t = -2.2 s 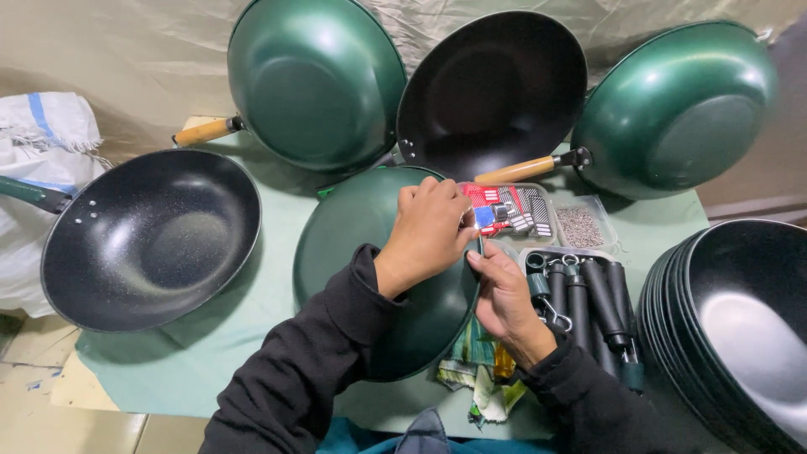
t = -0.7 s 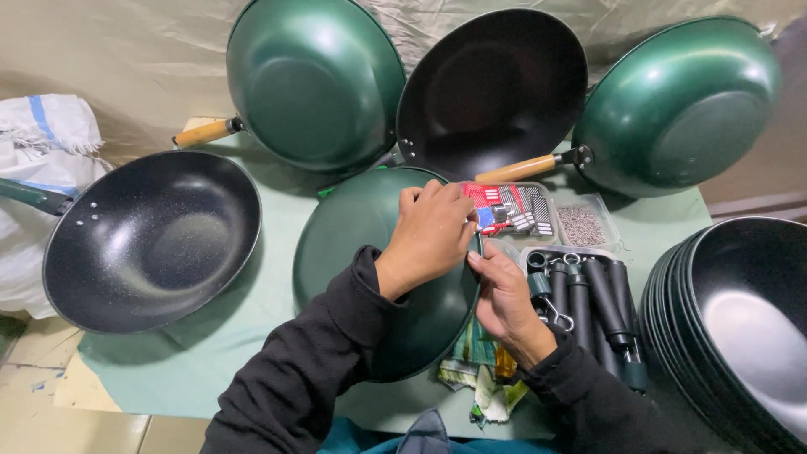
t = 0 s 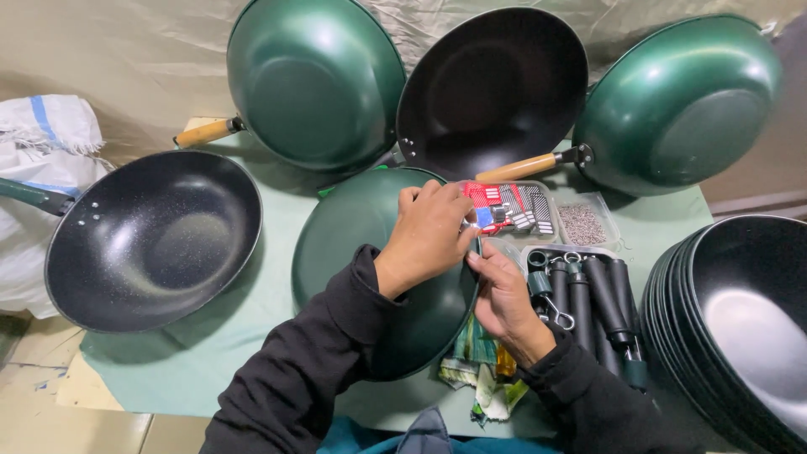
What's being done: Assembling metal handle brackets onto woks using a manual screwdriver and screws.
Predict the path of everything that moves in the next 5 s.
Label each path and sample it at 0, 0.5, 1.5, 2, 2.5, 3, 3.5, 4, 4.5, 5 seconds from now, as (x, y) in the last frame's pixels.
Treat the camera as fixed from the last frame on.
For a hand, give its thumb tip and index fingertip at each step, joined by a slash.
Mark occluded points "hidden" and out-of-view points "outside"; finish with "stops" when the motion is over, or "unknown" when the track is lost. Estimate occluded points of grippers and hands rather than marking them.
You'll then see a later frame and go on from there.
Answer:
green wok with black interior and metal bracket: (378, 271) (378, 271) (321, 262) (354, 262) (351, 269) (355, 266) (358, 267) (362, 264) stops
left hand: (472, 232)/(466, 227) (468, 229)/(462, 228) (276, 288)/(255, 286) (294, 317)/(271, 302) (293, 335)/(278, 338) (279, 319)/(275, 308) (264, 302)/(266, 291) (282, 313)/(289, 324) (274, 317)/(266, 354) (272, 312)/(265, 338)
right hand: (469, 251)/(459, 236) (466, 250)/(456, 237) (303, 330)/(277, 317) (325, 348)/(291, 317) (323, 361)/(292, 338) (310, 352)/(284, 324) (363, 354)/(343, 340) (554, 281)/(539, 272) (511, 329)/(511, 340) (514, 332)/(508, 335)

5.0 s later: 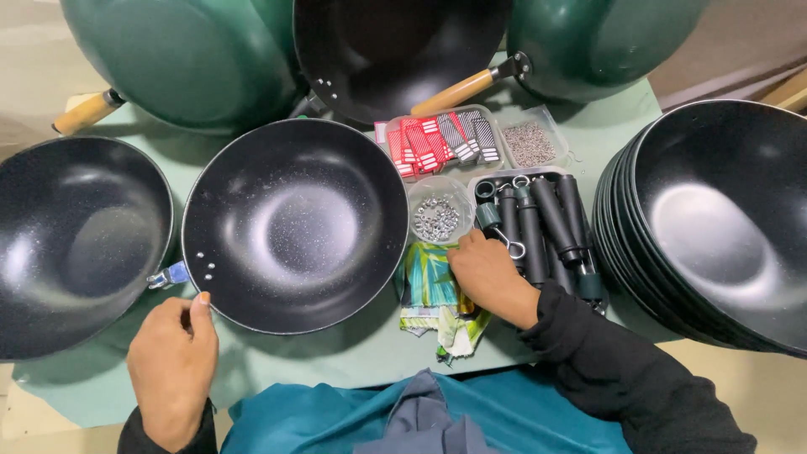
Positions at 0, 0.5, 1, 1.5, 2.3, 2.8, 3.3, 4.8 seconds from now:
yellow-handled screwdriver: (464, 300) (464, 300) (466, 293) (468, 286) (325, 192) (311, 202) (331, 228) (256, 234)
left hand: (199, 298)/(201, 325) (444, 293)/(441, 294) (474, 272)/(460, 266) (482, 266)/(466, 278) (345, 202)/(341, 192) (245, 216)/(250, 203) (245, 215)/(248, 207) (211, 248)/(197, 240)
right hand: (473, 265)/(467, 269) (476, 256)/(467, 256) (469, 260)/(464, 257) (467, 253)/(466, 250) (342, 199)/(330, 174) (318, 209)/(316, 200) (336, 236)/(338, 225) (276, 243)/(267, 232)

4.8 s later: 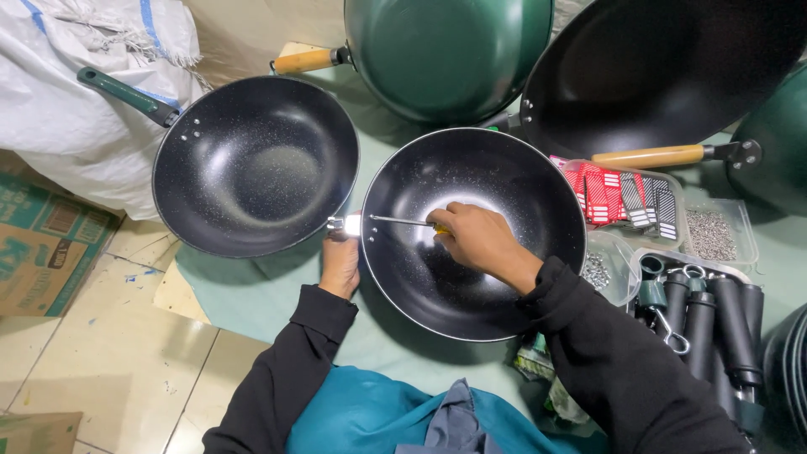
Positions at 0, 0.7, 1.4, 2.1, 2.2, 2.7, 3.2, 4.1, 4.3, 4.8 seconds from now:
left hand: (371, 218)/(360, 206) (372, 229)/(358, 213) (370, 234)/(358, 214) stops

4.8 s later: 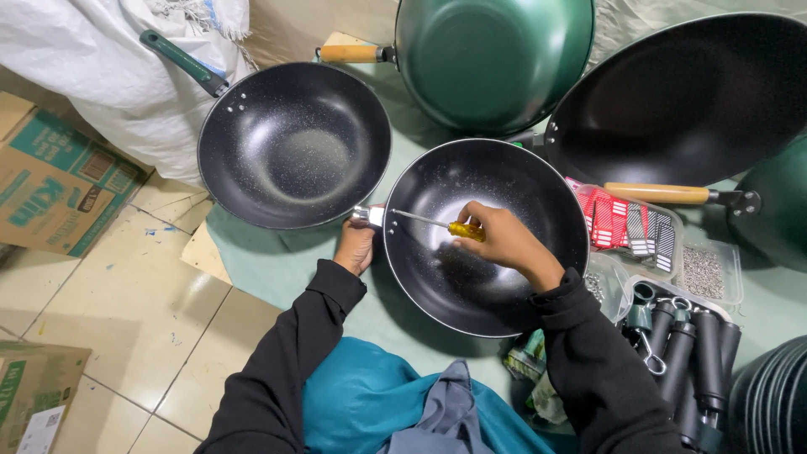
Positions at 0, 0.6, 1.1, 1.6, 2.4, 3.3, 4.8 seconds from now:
left hand: (390, 228)/(384, 203) (391, 228)/(384, 202) (391, 227)/(384, 201) (392, 227)/(384, 201) (391, 227)/(383, 199) (392, 222)/(382, 201) (382, 229)/(380, 219)

